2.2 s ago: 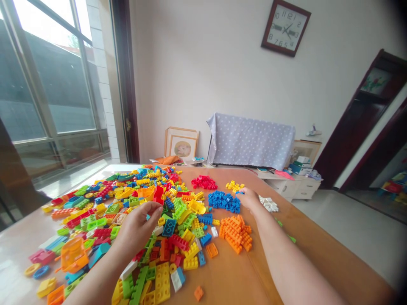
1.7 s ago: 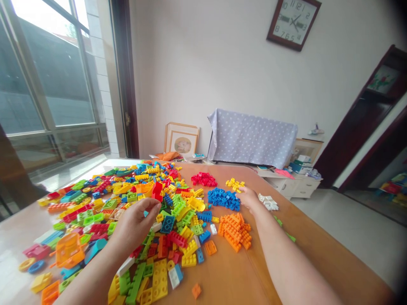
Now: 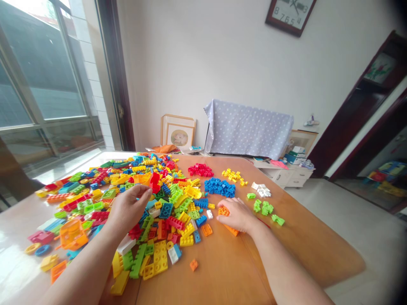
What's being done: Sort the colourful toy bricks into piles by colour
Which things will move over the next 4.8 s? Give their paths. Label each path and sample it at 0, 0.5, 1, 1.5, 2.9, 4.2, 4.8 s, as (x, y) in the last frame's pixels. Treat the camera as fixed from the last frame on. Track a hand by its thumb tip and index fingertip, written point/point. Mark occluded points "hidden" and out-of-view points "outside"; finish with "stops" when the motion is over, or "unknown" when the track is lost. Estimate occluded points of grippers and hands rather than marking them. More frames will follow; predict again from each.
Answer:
left hand: (154, 191)/(151, 193) (153, 191)/(150, 193) (150, 189)/(147, 191) (169, 209)/(171, 197) (175, 218)/(165, 225) (174, 212)/(176, 211) (175, 205)/(175, 203)
right hand: (220, 217)/(219, 210) (224, 206)/(223, 199) (224, 186)/(220, 185) (187, 217)/(179, 209) (191, 227)/(188, 220) (203, 202)/(199, 200) (205, 201)/(204, 197)

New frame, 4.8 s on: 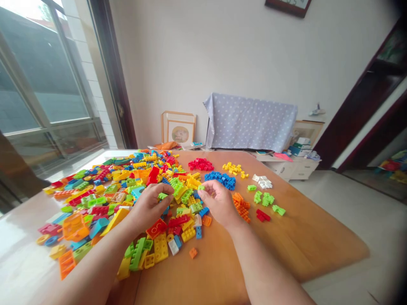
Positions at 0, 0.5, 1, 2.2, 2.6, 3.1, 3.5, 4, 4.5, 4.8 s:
small light blue brick: hidden hidden hidden hidden hidden (204, 203) (207, 195) (209, 193) (209, 202) (206, 210)
left hand: (173, 197)/(173, 195) (164, 192)/(163, 191) (163, 191)/(163, 191) (179, 212)/(186, 207) (177, 208)/(181, 203) (171, 205)/(170, 203) (171, 204)/(171, 200) (176, 205)/(179, 200) (202, 257)/(209, 233) (186, 244)/(193, 217)
right hand: (202, 192)/(202, 189) (261, 186)/(264, 187) (259, 186)/(258, 184) (208, 189)/(203, 187) (209, 197)/(205, 195) (204, 205)/(205, 206) (208, 197)/(208, 195) (210, 197)/(208, 192) (209, 204)/(208, 204) (208, 214)/(206, 213)

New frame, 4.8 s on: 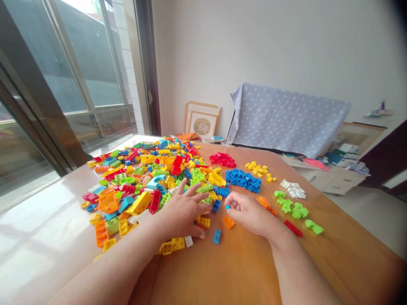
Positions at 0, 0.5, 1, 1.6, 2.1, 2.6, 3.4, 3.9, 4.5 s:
small light blue brick: (228, 207) (219, 220) (216, 219) stops
left hand: (204, 238)/(212, 211) (198, 220)/(205, 199) (197, 199)/(201, 193) (193, 200)/(188, 199) (183, 187)/(177, 188) (160, 172)/(156, 176) (148, 166)/(151, 164) (144, 165)/(146, 160) (152, 170)/(158, 166)
right hand: (230, 212)/(227, 210) (225, 223)/(219, 223) (223, 221)/(220, 219) (219, 217)/(221, 223) (219, 218)/(220, 221) (218, 212)/(219, 218) (195, 216)/(193, 218) (190, 185)/(186, 185) (169, 179)/(173, 179)

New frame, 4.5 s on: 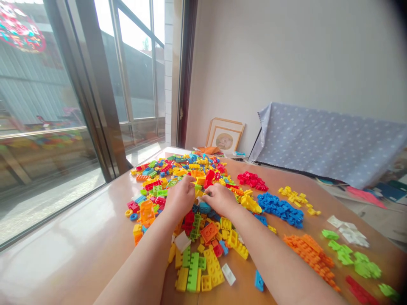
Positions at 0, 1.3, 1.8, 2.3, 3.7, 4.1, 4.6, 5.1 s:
small yellow brick: hidden (238, 193) (310, 206) (310, 209) hidden hidden hidden hidden
left hand: (191, 186)/(195, 182) (221, 200)/(218, 193) (215, 194)/(212, 193) (208, 190)/(206, 190) (179, 180)/(178, 173) (179, 181)/(178, 174) (185, 185)/(188, 182) (184, 195)/(188, 192)
right hand: (204, 196)/(207, 196) (242, 188)/(240, 188) (312, 190)/(311, 192) (310, 188)/(308, 189) (199, 188)/(202, 176) (211, 203)/(207, 199) (198, 198)/(194, 192) (214, 187)/(210, 183)

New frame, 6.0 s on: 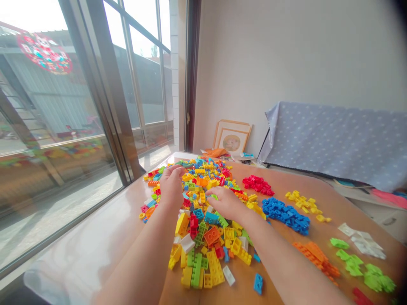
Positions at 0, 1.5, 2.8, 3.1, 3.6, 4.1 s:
left hand: (181, 169)/(180, 167) (181, 188)/(182, 190) (179, 184)/(181, 182) (180, 182)/(184, 179) (186, 188)/(189, 190) (189, 192)/(191, 194)
right hand: (210, 198)/(206, 195) (194, 191)/(191, 186) (199, 186)/(196, 184) (200, 188)/(199, 187) (204, 180)/(203, 182) (202, 183)/(202, 183)

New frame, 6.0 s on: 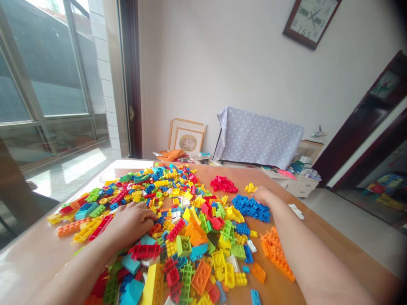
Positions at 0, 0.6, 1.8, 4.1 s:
left hand: (152, 218)/(155, 223) (144, 227)/(149, 225) (152, 218)/(153, 217) (141, 204)/(142, 205)
right hand: (251, 195)/(254, 197) (188, 203)/(186, 204) (165, 214)/(162, 207) (240, 190)/(245, 195)

